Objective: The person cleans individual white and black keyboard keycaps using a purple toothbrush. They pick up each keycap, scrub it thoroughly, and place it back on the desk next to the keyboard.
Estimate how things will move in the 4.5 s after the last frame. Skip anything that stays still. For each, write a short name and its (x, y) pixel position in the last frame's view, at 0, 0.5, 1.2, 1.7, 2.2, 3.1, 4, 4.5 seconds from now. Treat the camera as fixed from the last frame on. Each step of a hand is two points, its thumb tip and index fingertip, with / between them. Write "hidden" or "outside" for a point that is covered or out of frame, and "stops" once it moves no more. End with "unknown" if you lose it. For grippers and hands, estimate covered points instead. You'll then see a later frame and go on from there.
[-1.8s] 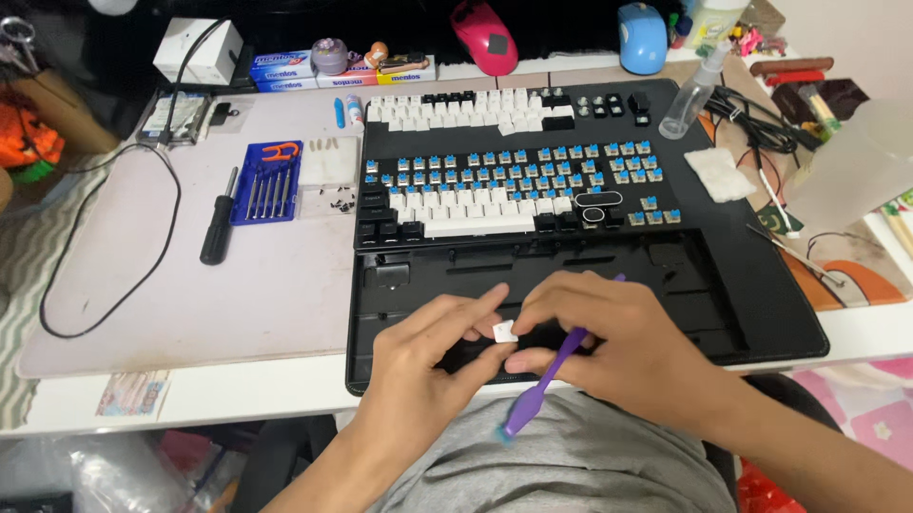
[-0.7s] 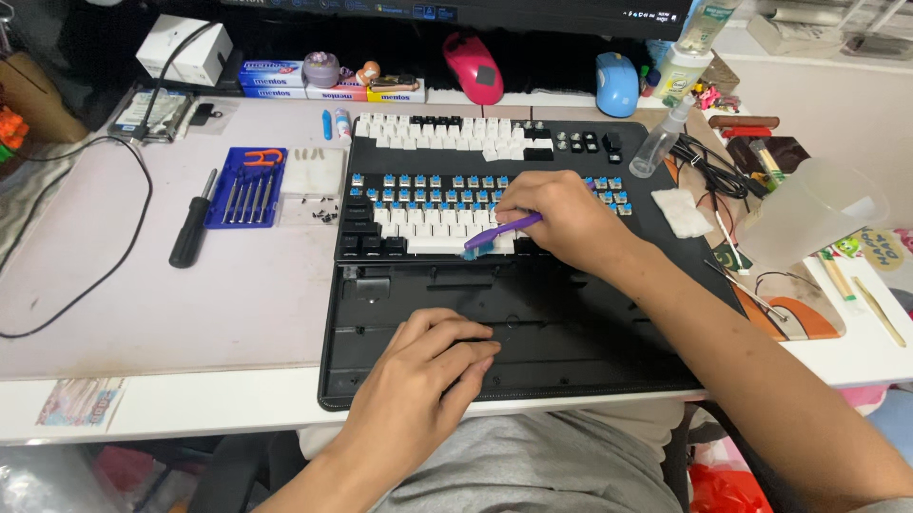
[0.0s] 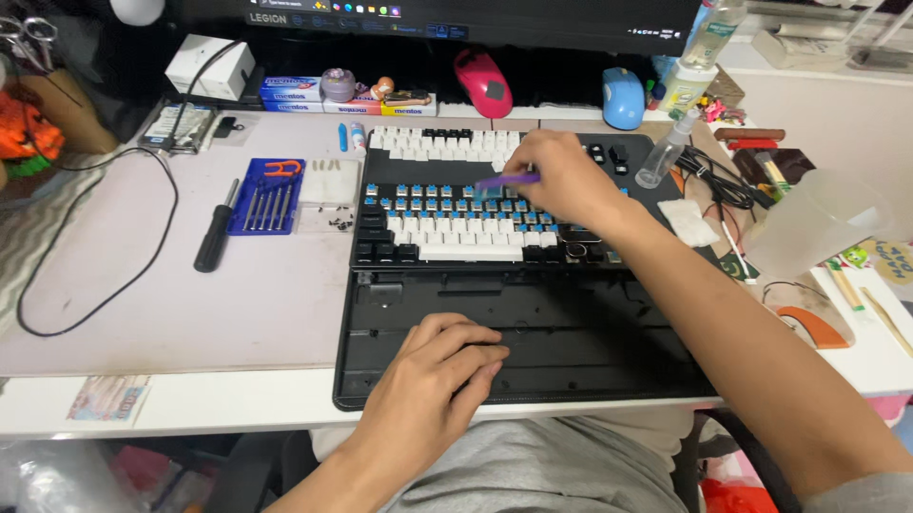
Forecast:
purple toothbrush: (514, 180) (489, 149) (540, 255) (548, 292) (551, 299) (552, 308) (566, 297) (568, 297)
white keycap: hidden hidden (461, 294) (472, 325) (476, 331) (467, 330) (480, 348) (476, 344)
left hand: (499, 368)/(509, 350) (494, 362)/(507, 344) (473, 303)/(461, 286) (480, 337)/(463, 266) (477, 345)/(453, 274) (469, 348)/(442, 269) (474, 362)/(460, 284) (473, 359)/(449, 278)
right hand: (516, 183)/(506, 183) (487, 169)/(506, 170) (470, 291)/(473, 272) (511, 301)/(521, 298) (508, 314)/(542, 308) (492, 325)/(527, 319) (517, 328)/(541, 307) (509, 320)/(540, 310)

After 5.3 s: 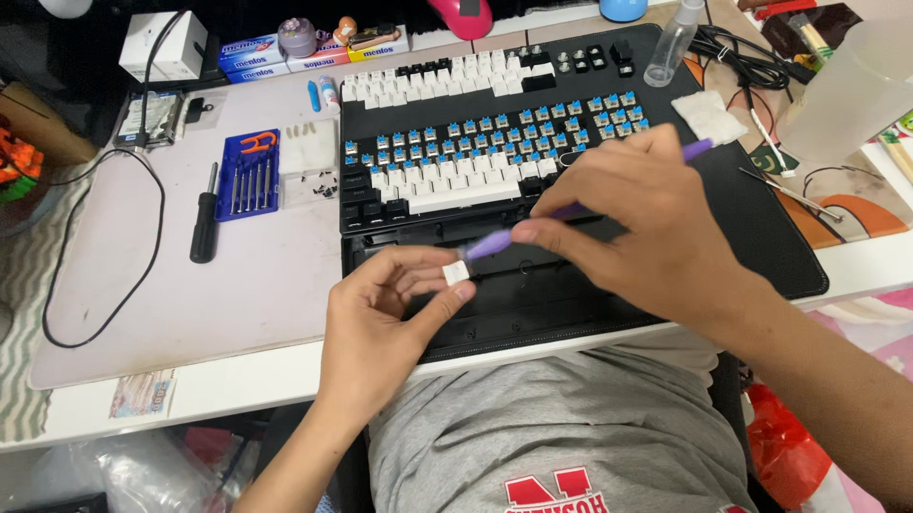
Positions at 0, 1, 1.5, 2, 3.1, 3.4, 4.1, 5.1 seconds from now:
purple toothbrush: (571, 211) (542, 248) (541, 239) (556, 230) (539, 248) (567, 218) (538, 249) (576, 155)
white keycap: (455, 272) (450, 271) (464, 281) (467, 289) (458, 274) (446, 269) (473, 281) (535, 147)
left hand: (469, 291)/(453, 259) (461, 291)/(434, 232) (482, 297)/(464, 260) (479, 301)/(471, 268) (483, 304)/(466, 260) (462, 291)/(451, 246) (488, 311)/(497, 254) (510, 322)/(496, 290)
right hand: (511, 235)/(543, 222) (480, 269)/(509, 258) (490, 257)/(518, 248) (488, 250)/(524, 245) (483, 277)/(512, 270) (508, 250)/(541, 239) (510, 276)/(515, 256) (552, 165)/(537, 137)

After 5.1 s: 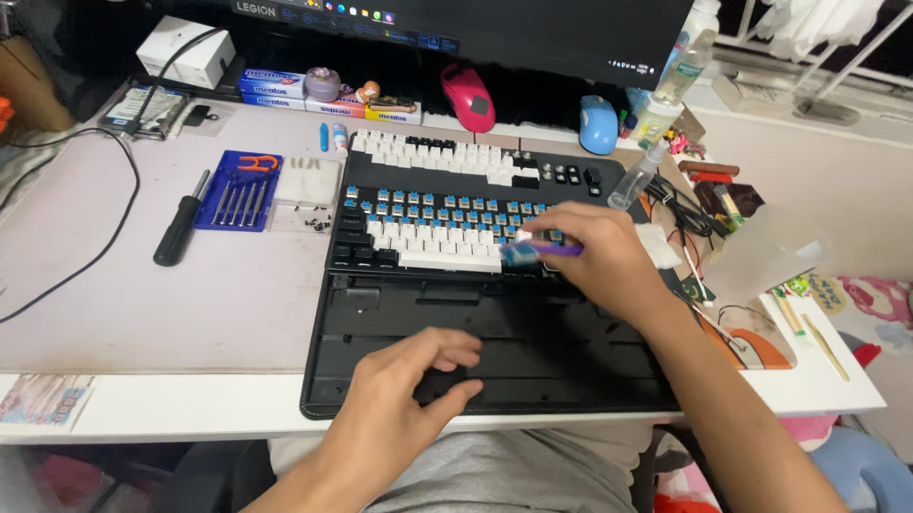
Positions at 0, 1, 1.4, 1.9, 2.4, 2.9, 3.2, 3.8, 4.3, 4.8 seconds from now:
purple toothbrush: (556, 251) (522, 244) (527, 250) (527, 255) (523, 243) (502, 176) (496, 174) (510, 200) (532, 344) (541, 320)
white keycap: hidden hidden hidden hidden hidden hidden hidden hidden (482, 353) (465, 344)
left hand: (480, 386)/(475, 352) (508, 495)/(518, 480) (503, 464)/(521, 466) (502, 451)/(517, 454) (504, 429)/(515, 426) (469, 382)/(468, 363) (467, 383)/(469, 363) (443, 336)/(436, 293) (487, 373)/(490, 342) (464, 364)/(460, 327)
right hand: (534, 254)/(527, 228) (504, 246)/(504, 251) (506, 240)/(518, 258) (507, 244)/(500, 249) (513, 241)/(502, 250) (493, 184)/(494, 176) (486, 186)/(499, 177) (480, 213)/(490, 207) (486, 362)/(476, 353) (524, 321)/(520, 317)

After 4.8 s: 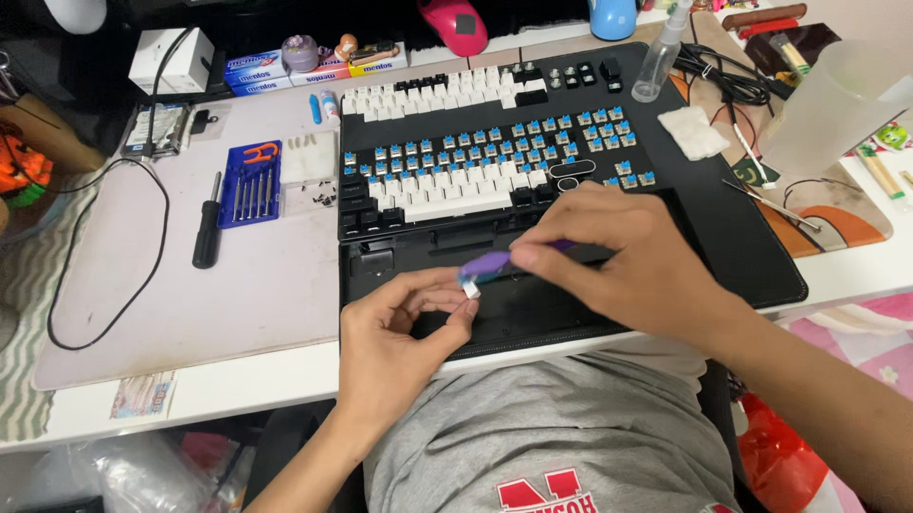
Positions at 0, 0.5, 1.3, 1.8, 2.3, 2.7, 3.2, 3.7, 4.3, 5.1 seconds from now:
purple toothbrush: (535, 251) (564, 235) (538, 253) (532, 262) (524, 273) (520, 275) (549, 312) (569, 201) (553, 159) (539, 159)
white keycap: (471, 289) (461, 289) (463, 291) (451, 278) (441, 298) (455, 305) (491, 311) (531, 183) hidden hidden
left hand: (473, 309)/(462, 274) (466, 309)/(459, 283) (465, 309)/(459, 277) (458, 308)/(451, 280) (438, 315)/(448, 290) (464, 327)/(462, 299) (498, 330)/(488, 301) (499, 324)/(500, 300) (492, 322)/(502, 310) (492, 326)/(505, 319)
right hand: (516, 256)/(513, 252) (519, 258)/(539, 251) (502, 268)/(515, 268) (496, 278)/(515, 271) (500, 283)/(516, 271) (498, 292)/(523, 280) (495, 325)/(499, 305) (535, 194)/(540, 189) (527, 166)/(526, 170) (525, 168)/(531, 179)

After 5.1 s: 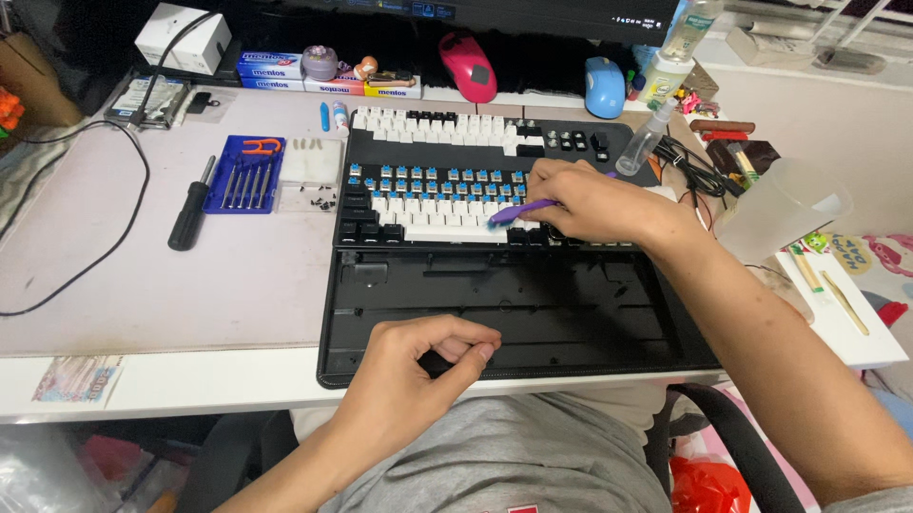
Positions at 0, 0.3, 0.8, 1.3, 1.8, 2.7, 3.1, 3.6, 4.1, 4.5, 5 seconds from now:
purple toothbrush: (539, 205) (537, 149) (514, 143) (503, 141) (498, 142) (564, 318) (520, 293) (566, 261) (568, 266) (565, 269) (547, 278)
white keycap: hidden hidden hidden hidden hidden (489, 313) (474, 312) (465, 305) (475, 312) (470, 317) (468, 314)
left hand: (489, 350)/(501, 345) (486, 349)/(498, 344) (482, 346)/(494, 342) (483, 347)/(495, 343) (483, 348)/(495, 341) (496, 339)/(487, 309) (478, 327)/(461, 306) (471, 322)/(464, 294) (480, 336)/(468, 296) (479, 342)/(457, 267) (482, 344)/(463, 276)
right hand: (526, 211)/(528, 222) (536, 157)/(526, 151) (499, 157)/(513, 142) (488, 155)/(513, 143) (491, 159)/(514, 150) (488, 328)/(485, 314) (506, 337)/(496, 275) (523, 267)/(547, 270) (530, 264)/(555, 273) (518, 279)/(544, 283) (504, 288)/(524, 290)

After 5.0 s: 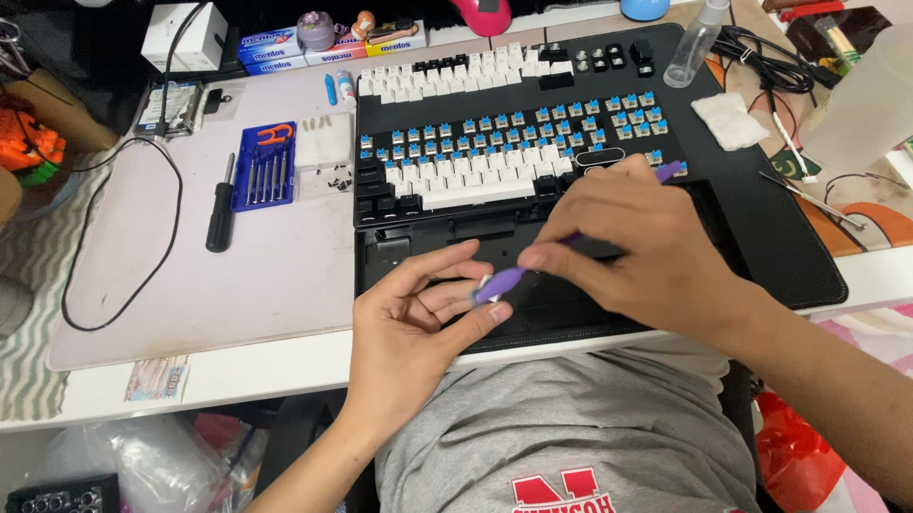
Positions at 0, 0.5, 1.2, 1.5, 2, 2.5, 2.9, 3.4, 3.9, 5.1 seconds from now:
purple toothbrush: (568, 239) (586, 221) (586, 216) (587, 224) (600, 296) (612, 257) (613, 184) (598, 175) (587, 173) (567, 92)
white keycap: (486, 288) (484, 277) (487, 277) (489, 279) (510, 292) (536, 222) (566, 146) hidden hidden hidden
left hand: (505, 318)/(477, 246) (485, 302)/(485, 261) (486, 302)/(475, 232) (493, 301)/(477, 233) (512, 316)/(494, 241) (494, 316)/(494, 235) (498, 309)/(522, 284) (502, 309)/(527, 296) (501, 310)/(528, 297) (474, 302)/(501, 284)
right hand: (519, 256)/(543, 255) (530, 235)/(562, 239) (536, 234)/(560, 237) (535, 244)/(555, 244) (523, 316)/(519, 281) (539, 240)/(538, 228) (574, 147)/(570, 145) (565, 159)/(585, 161) (566, 149)/(595, 172) (535, 84)/(545, 77)

